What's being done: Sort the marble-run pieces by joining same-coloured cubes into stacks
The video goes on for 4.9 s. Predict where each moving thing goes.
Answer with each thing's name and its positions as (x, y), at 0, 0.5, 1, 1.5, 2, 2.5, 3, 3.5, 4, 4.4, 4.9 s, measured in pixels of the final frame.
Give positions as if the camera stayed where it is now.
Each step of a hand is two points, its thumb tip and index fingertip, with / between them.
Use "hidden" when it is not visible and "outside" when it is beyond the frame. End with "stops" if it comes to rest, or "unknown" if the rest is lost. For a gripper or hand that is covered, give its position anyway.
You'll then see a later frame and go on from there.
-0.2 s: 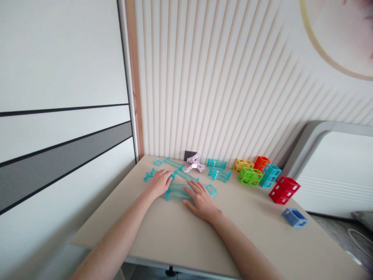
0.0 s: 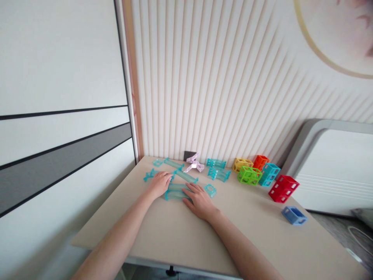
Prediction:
curved translucent teal track: (177, 194) (179, 197) (180, 201) (181, 202) (181, 202) (183, 203) (187, 188) (185, 187) (186, 185) (187, 185) (189, 179)
left hand: (170, 177)/(174, 176) (170, 178)/(174, 177) (169, 179)/(174, 177) (175, 181)/(177, 178) (177, 187)/(181, 184) (177, 187)/(180, 183) (166, 178)/(168, 172) (165, 181)/(166, 176) (167, 178)/(166, 177) (167, 177)/(165, 177) (169, 168)/(165, 166)
right hand: (183, 200)/(181, 190) (187, 202)/(184, 193) (188, 204)/(184, 196) (189, 204)/(185, 198) (190, 204)/(186, 198) (192, 204)/(187, 198) (195, 193)/(191, 186) (193, 194)/(190, 187) (194, 192)/(191, 185) (194, 192)/(191, 185) (197, 187)/(195, 181)

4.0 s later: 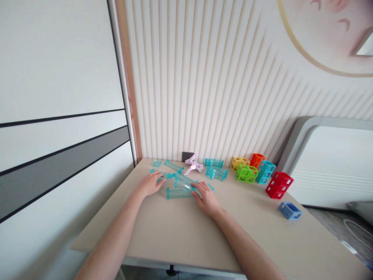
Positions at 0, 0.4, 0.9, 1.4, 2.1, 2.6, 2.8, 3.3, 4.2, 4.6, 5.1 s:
curved translucent teal track: (185, 186) (185, 185) (187, 179) (196, 176) (194, 179) stops
curved translucent teal track: (161, 176) (161, 177) (160, 174) (179, 178) (181, 186) (179, 186) (184, 183) (178, 187) stops
left hand: (165, 179)/(164, 179) (165, 178)/(163, 179) (167, 169)/(163, 168) (182, 171)/(182, 169) (182, 176)/(184, 180) (184, 179)/(182, 177) (185, 182)/(181, 174) (182, 180)/(178, 175) (182, 178)/(183, 175) (182, 178)/(179, 178) (180, 176)/(179, 177)
right hand: (192, 192)/(189, 185) (192, 192)/(189, 185) (195, 187)/(193, 181) (198, 182)/(193, 179) (201, 180)/(196, 189) (201, 180)/(195, 189) (200, 180)/(196, 192) stops

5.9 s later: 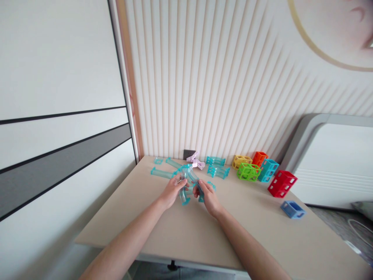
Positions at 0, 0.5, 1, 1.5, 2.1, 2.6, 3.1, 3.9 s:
curved translucent teal track: (182, 185) (184, 183) (182, 182) (188, 171) (192, 172) stops
left hand: (188, 180)/(189, 178) (185, 178)/(187, 171) (184, 175)/(186, 171) (186, 178)/(187, 171) (184, 175)/(185, 169) (184, 175)/(186, 177) stops
right hand: (199, 179)/(195, 191) (200, 179)/(193, 184) (195, 184)/(190, 185) (200, 178)/(197, 177) (198, 181)/(202, 174) (198, 187)/(192, 181) (199, 185)/(195, 178) (202, 183)/(205, 172)

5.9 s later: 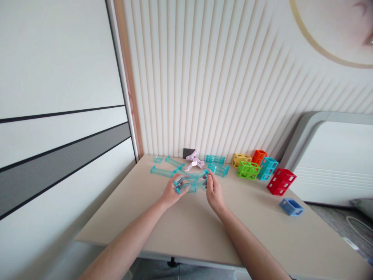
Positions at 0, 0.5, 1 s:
right hand: (209, 175)/(203, 170) (210, 175)/(204, 171) (209, 175)/(203, 179)

